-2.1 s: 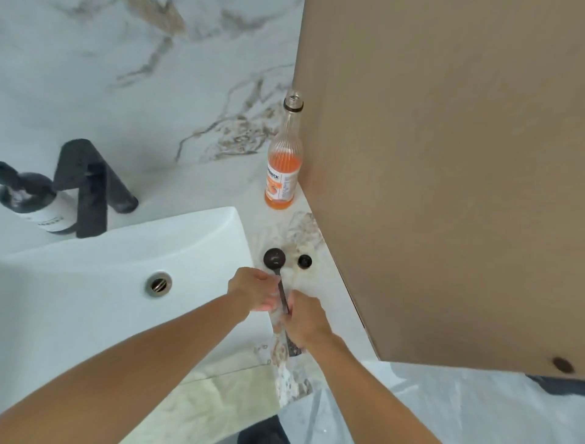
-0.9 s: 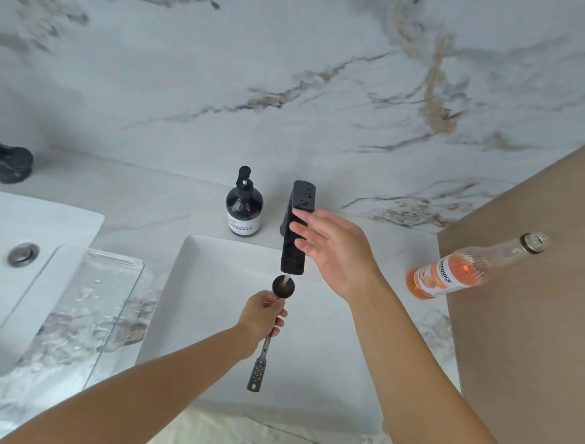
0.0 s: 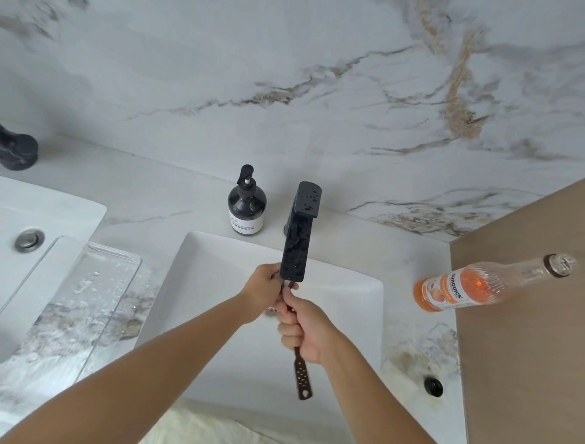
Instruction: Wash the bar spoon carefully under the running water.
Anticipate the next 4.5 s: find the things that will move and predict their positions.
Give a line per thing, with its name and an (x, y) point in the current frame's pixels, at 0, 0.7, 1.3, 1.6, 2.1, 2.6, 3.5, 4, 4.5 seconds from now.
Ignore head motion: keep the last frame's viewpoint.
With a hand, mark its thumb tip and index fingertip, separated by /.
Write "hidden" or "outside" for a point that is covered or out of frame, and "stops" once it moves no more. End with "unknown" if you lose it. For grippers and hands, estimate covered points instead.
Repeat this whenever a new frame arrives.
dark long-handled bar spoon: (293, 334) (298, 336) (299, 307) (305, 298) (317, 282) (325, 274) (320, 287) (325, 274) (315, 291)
left hand: (274, 285)/(288, 289) (277, 290)/(278, 286) (270, 299)/(285, 303) (259, 305)/(268, 293) (273, 303)/(275, 306) (292, 294)/(292, 305) (291, 280)/(304, 281) (283, 293)/(292, 301) (289, 271)/(294, 285)
right hand: (272, 298)/(286, 325) (279, 291)/(287, 316) (286, 297)/(307, 320) (301, 290)/(301, 291) (292, 283)/(292, 283) (301, 277)/(299, 278) (307, 272)/(306, 270) (299, 279)/(299, 279) (312, 293)/(314, 290)

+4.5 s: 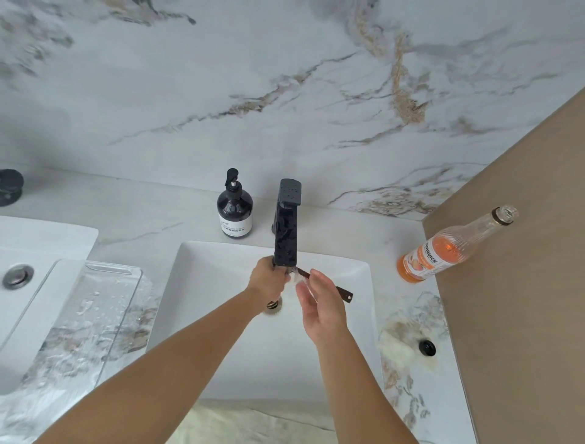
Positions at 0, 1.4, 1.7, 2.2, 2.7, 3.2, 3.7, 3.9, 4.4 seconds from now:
dark long-handled bar spoon: (308, 276) (291, 273) (270, 282) (250, 286) (275, 278) (327, 283) (297, 323) (300, 318) (305, 314)
left hand: (282, 262)/(288, 274) (245, 295)/(254, 300) (221, 306)/(234, 312) (199, 308)/(209, 317) (230, 290)/(238, 295) (284, 277)/(294, 277) (291, 272)/(289, 271) (289, 268)/(284, 271) (287, 269)/(285, 271)
right hand: (306, 278)/(307, 275) (272, 268)/(263, 268) (259, 277)/(257, 276) (283, 270)/(279, 270) (320, 278)/(322, 272) (371, 298)/(372, 290) (302, 367)/(305, 366) (297, 349)/(322, 358) (307, 335)/(307, 359)

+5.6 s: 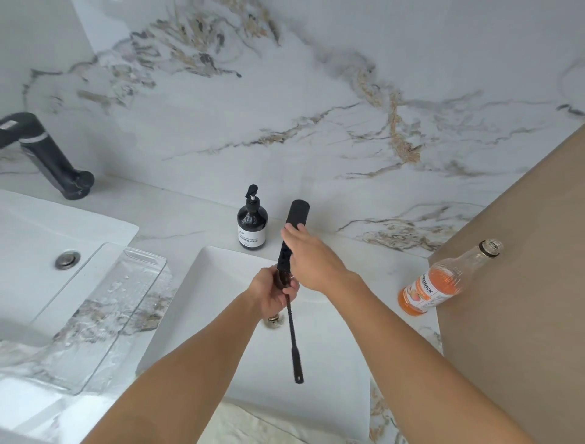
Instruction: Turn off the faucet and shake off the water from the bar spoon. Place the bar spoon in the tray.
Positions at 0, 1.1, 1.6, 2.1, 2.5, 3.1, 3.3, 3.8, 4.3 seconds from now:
dark long-handled bar spoon: (292, 327) (330, 235) (341, 236) (350, 213) (376, 182) (239, 195) (205, 176) (99, 248) (94, 306)
left hand: (285, 273)/(292, 274) (416, 142)/(386, 214) (408, 117)/(405, 191) (371, 193)/(383, 177) (383, 195)/(406, 184) (212, 169)/(233, 173) (168, 175)/(177, 171) (109, 237)/(115, 231) (108, 293)/(110, 294)
right hand: (300, 252)/(284, 227) (302, 223)/(315, 264) (319, 231)/(332, 277) (342, 212)/(344, 267) (332, 174)/(335, 203) (229, 128)/(231, 151) (195, 150)/(196, 161) (78, 291)/(73, 291) (64, 343)/(73, 338)

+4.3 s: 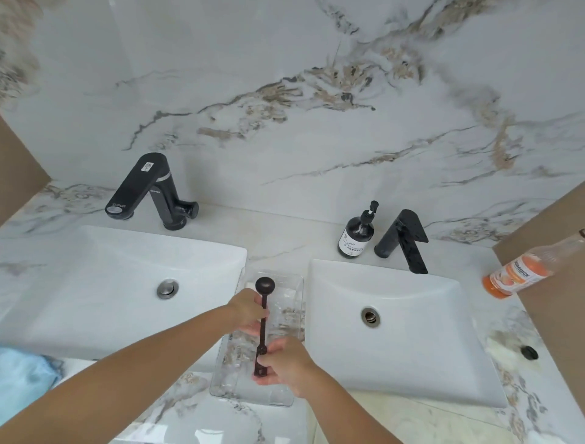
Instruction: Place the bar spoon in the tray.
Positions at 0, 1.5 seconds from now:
dark long-handled bar spoon: (263, 327) (265, 341)
left hand: (265, 314)/(266, 314) (271, 315)/(259, 331)
right hand: (259, 363)/(259, 358) (278, 352)/(267, 356)

